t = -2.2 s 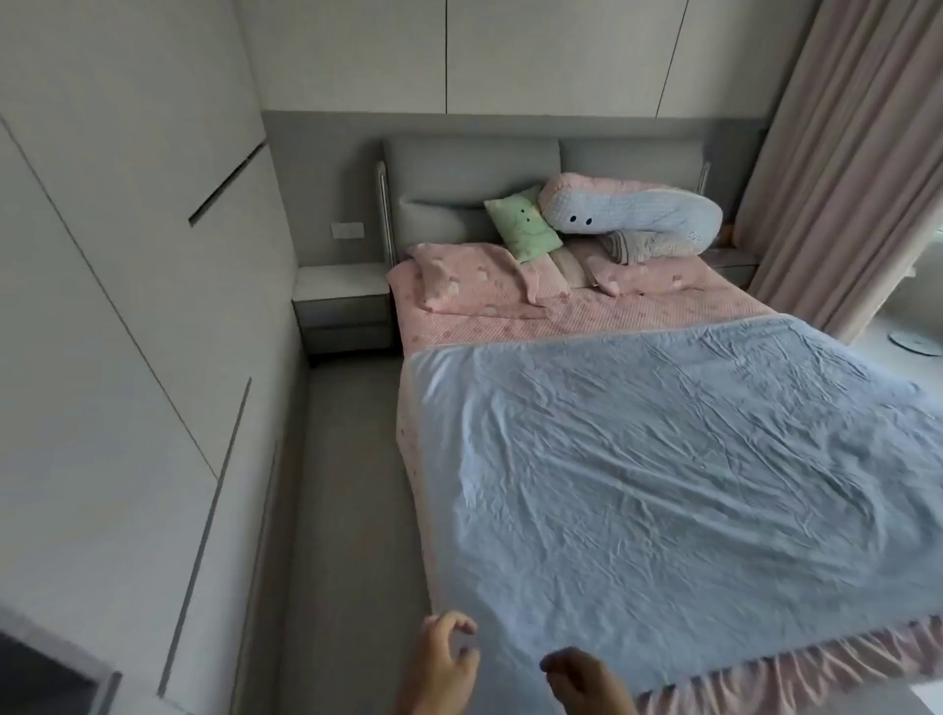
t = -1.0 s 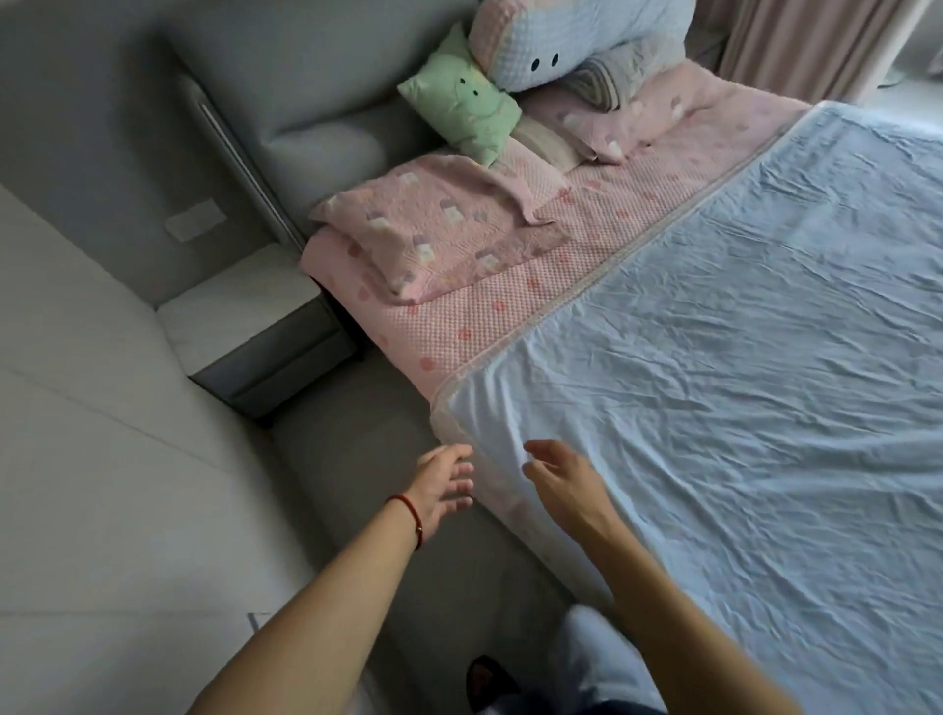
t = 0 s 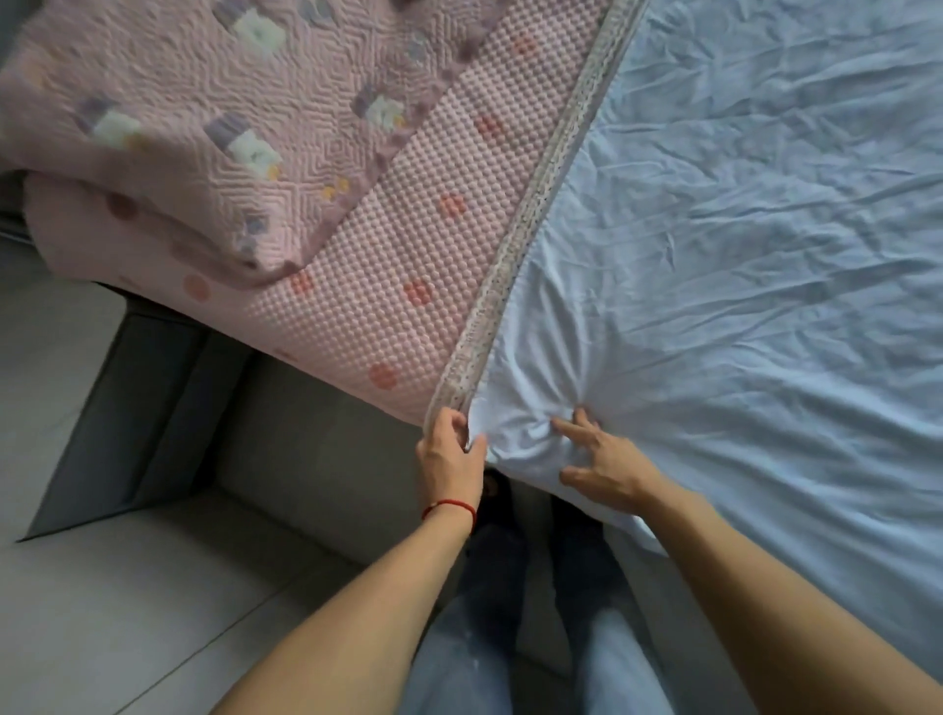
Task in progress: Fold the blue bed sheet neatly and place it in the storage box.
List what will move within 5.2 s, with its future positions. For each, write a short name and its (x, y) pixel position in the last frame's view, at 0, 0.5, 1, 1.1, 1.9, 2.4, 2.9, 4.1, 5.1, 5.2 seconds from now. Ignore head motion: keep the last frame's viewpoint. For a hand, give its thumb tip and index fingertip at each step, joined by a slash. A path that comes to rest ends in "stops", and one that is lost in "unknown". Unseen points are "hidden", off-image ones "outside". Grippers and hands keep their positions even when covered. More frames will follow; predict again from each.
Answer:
light blue bed sheet: (744, 280) outside hidden hidden outside (853, 101) stops
left hand: (482, 437)/(468, 433) (548, 485)/(554, 471) outside outside outside outside unknown
right hand: (565, 472)/(552, 417) (573, 407)/(562, 447) outside outside outside outside unknown

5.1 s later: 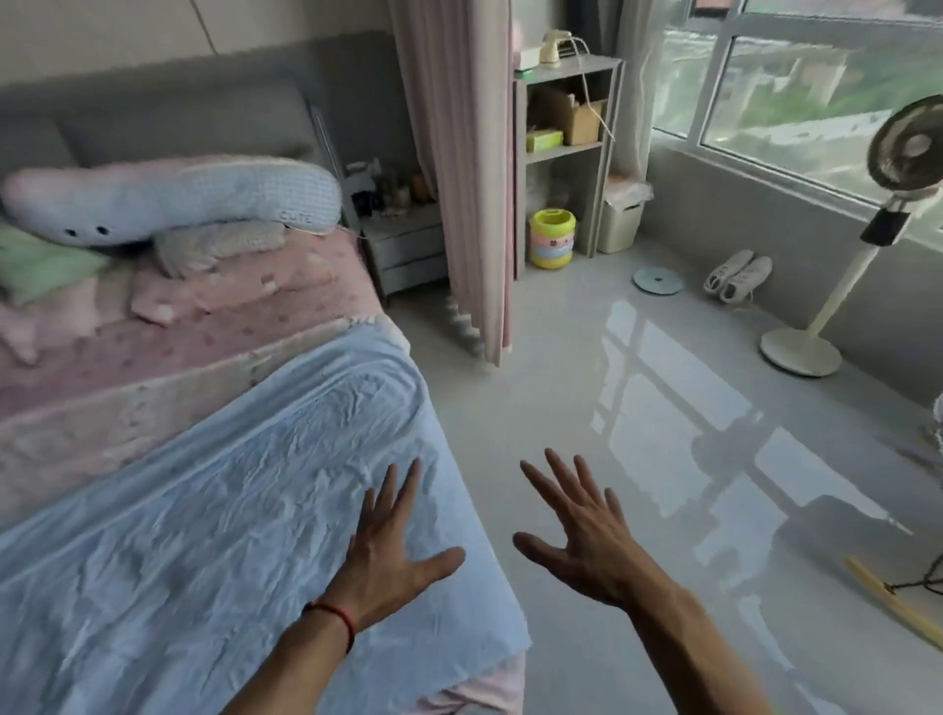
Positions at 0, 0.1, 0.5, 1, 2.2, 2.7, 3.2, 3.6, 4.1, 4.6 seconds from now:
light blue bed sheet: (236, 560) (236, 560) (236, 560) (236, 560) (296, 387) (285, 425) (270, 511) (290, 529) (298, 541) (289, 545)
left hand: (462, 555)/(414, 458) (472, 504)/(413, 418) (446, 389)/(440, 372) (400, 348)/(373, 322) (369, 368)/(331, 359) (346, 379)/(342, 388) (401, 482)/(397, 487) (367, 533)/(367, 546) (370, 525)/(374, 536) (375, 517)/(380, 523)
right hand: (516, 532)/(525, 458) (517, 473)/(514, 410) (491, 363)/(481, 352) (413, 337)/(399, 319) (380, 339)/(373, 333) (411, 373)/(406, 369) (480, 471)/(467, 462) (454, 522)/(454, 507) (439, 500)/(448, 531) (453, 504)/(457, 525)

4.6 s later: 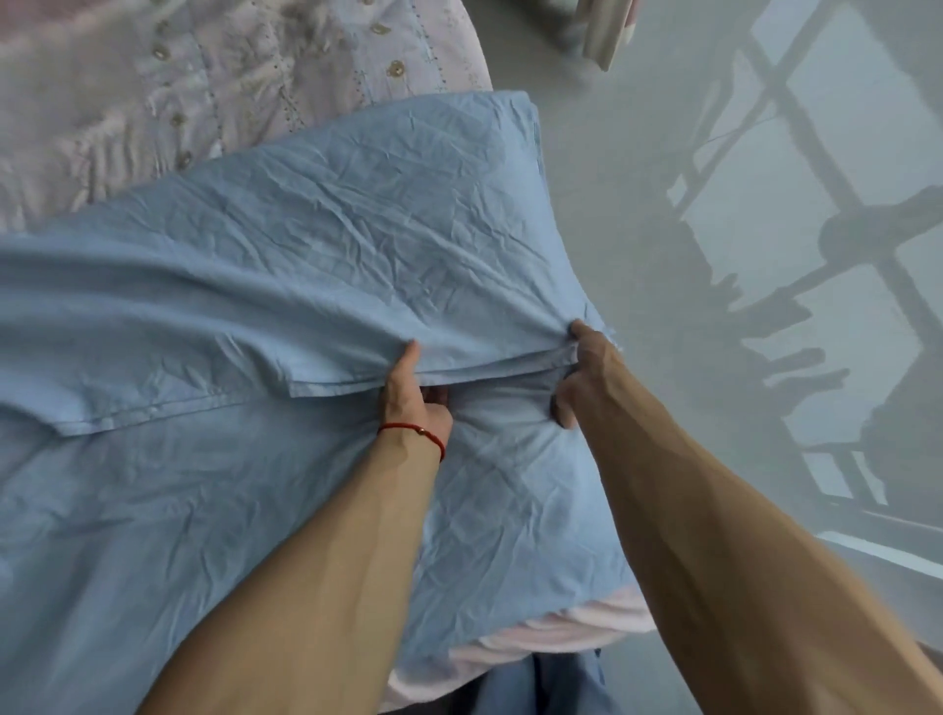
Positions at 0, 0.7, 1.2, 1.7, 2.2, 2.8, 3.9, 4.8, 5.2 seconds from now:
light blue bed sheet: (265, 376) (326, 464) (341, 475) (269, 476) (197, 483) (133, 519) (107, 510) (32, 516) outside
left hand: (419, 334)/(428, 340) (482, 557)/(490, 555) (519, 614)/(533, 613) (419, 584)/(435, 590) (310, 663)/(331, 653) (220, 690)/(231, 691) (86, 663)/(107, 649) outside/(6, 620) outside
right hand: (562, 317)/(560, 349) (671, 486)/(677, 488) (701, 534)/(701, 559) (537, 574)/(535, 524) (476, 586)/(462, 534) (427, 699)/(358, 619) (228, 646)/(205, 579) (89, 689)/(85, 650) outside

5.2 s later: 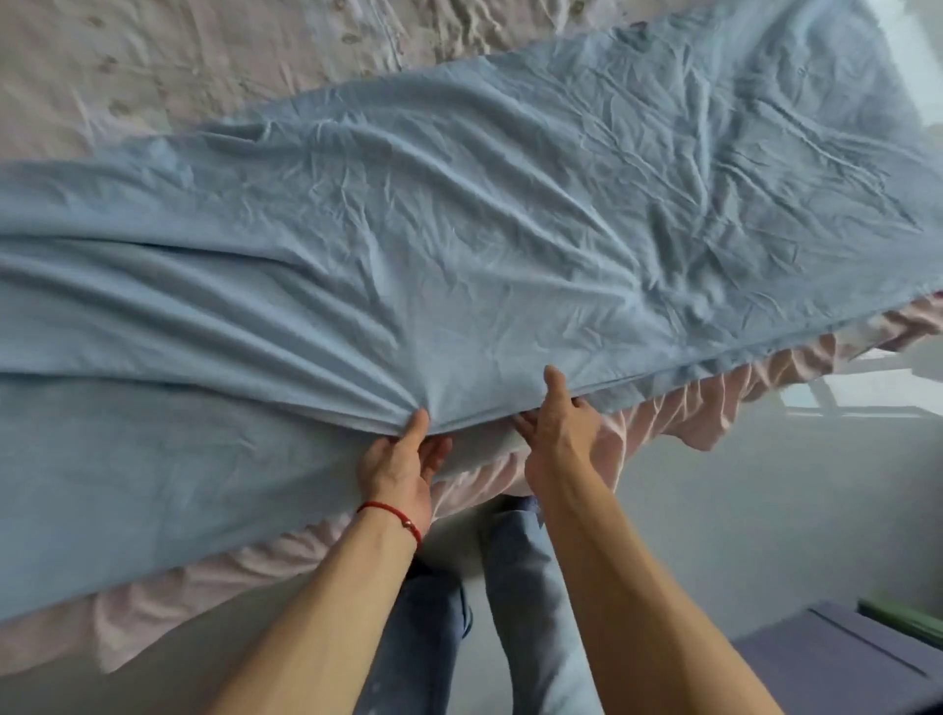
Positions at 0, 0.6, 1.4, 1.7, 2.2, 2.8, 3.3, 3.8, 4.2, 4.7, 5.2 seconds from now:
light blue bed sheet: (442, 258) (417, 278) (335, 301) (323, 307) (279, 318) (234, 325) (238, 340) (169, 366) (47, 394) (41, 402) outside
left hand: (430, 414)/(430, 418) (391, 438)/(397, 454) (256, 493)/(260, 494) (226, 483)/(235, 484) (190, 498)/(198, 504) (84, 507)/(100, 525) (98, 488)/(122, 499) outside/(7, 498) outside outside outside
right hand: (542, 368)/(538, 385) (589, 398)/(582, 410) (409, 453)/(410, 461) (395, 469)/(400, 474) (291, 468)/(301, 475) (261, 478)/(227, 427) (297, 500)/(282, 451) (250, 484)/(237, 435) outside outside/(2, 587) outside

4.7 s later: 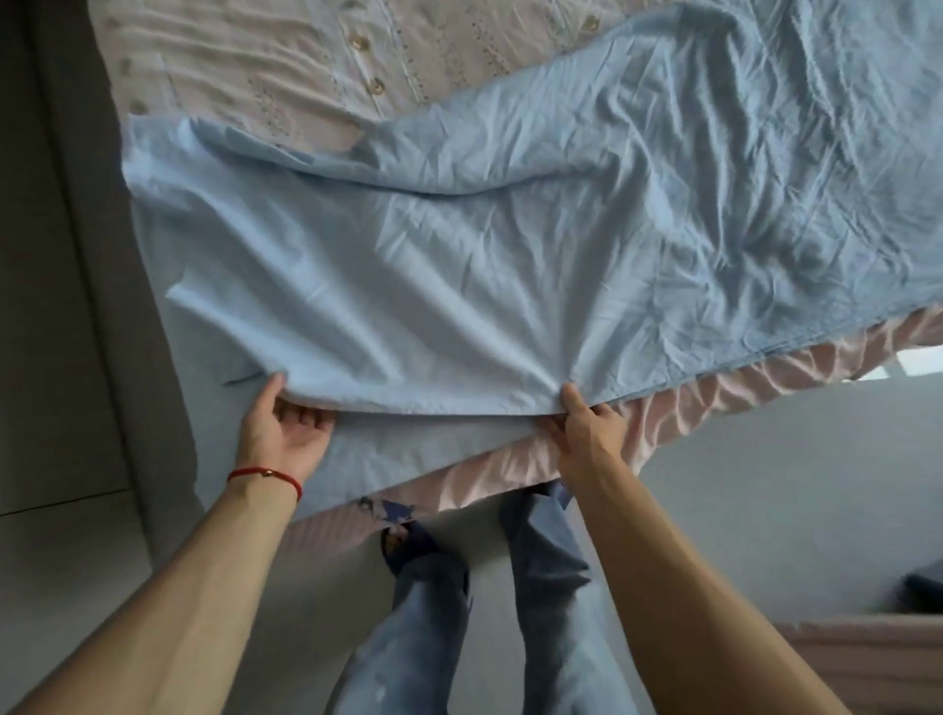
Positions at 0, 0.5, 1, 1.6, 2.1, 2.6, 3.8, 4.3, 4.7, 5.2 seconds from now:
light blue bed sheet: (567, 236) (498, 253) (458, 275) (481, 268) (490, 273) (505, 269) (452, 206) (470, 202) (492, 140) (499, 101)
left hand: (293, 369)/(302, 365) (147, 401)/(152, 401) (201, 539)/(190, 532) (212, 484)/(212, 514) (219, 229)/(210, 205) (239, 198)/(237, 177) (133, 179)/(145, 164) (83, 106)/(59, 115) (59, 76)/(32, 96) (46, 66)/(10, 81)
right hand: (561, 385)/(564, 393) (443, 399)/(450, 406) (404, 435)/(415, 442) (398, 455)/(416, 476) (344, 386)/(361, 325) (364, 364)/(378, 334) (184, 434)/(202, 432) (173, 560)/(185, 574) (148, 583)/(136, 594) (129, 592)/(135, 603)

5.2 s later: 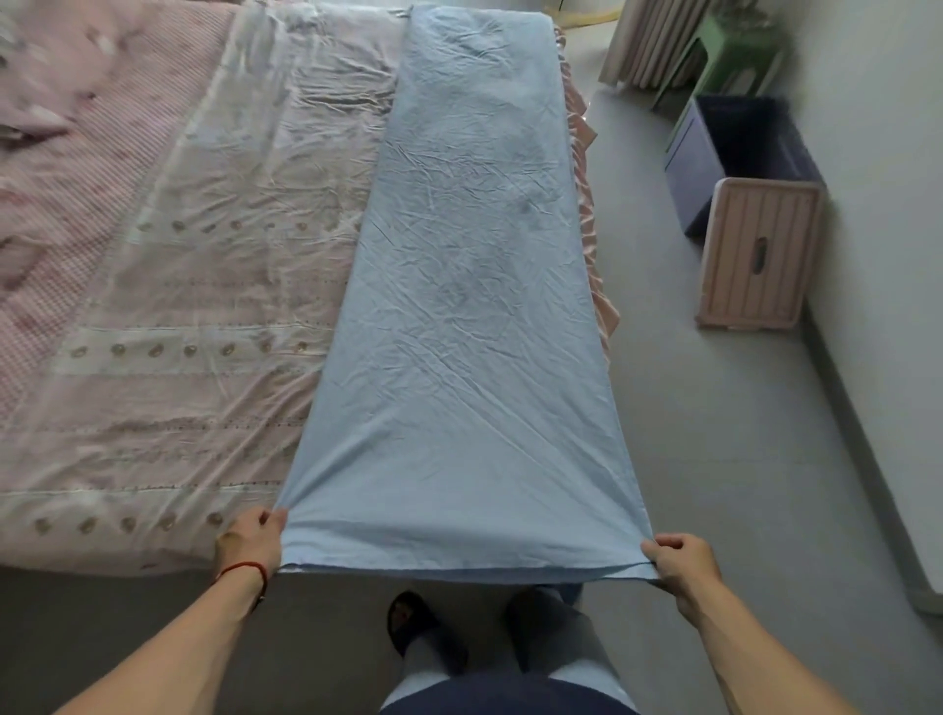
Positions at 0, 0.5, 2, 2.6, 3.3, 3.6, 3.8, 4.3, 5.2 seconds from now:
light blue bed sheet: (471, 258) (465, 253) (476, 265) (476, 282) (476, 282) (476, 282) (475, 276) (481, 193) (483, 193)
left hand: (279, 508)/(278, 536) (279, 499)/(272, 492) (340, 312)/(344, 328) (408, 330)/(405, 306) (371, 387)/(360, 362) (367, 433)/(382, 393) (336, 409)/(346, 386) (330, 240)/(335, 245) (352, 266)/(354, 281)
right hand: (639, 552)/(646, 549) (643, 536)/(653, 530) (590, 320)/(591, 340) (542, 344)/(555, 321) (567, 407)/(577, 381) (567, 432)/(560, 399) (591, 412)/(583, 399) (602, 244)/(608, 260) (585, 278)/(585, 288)

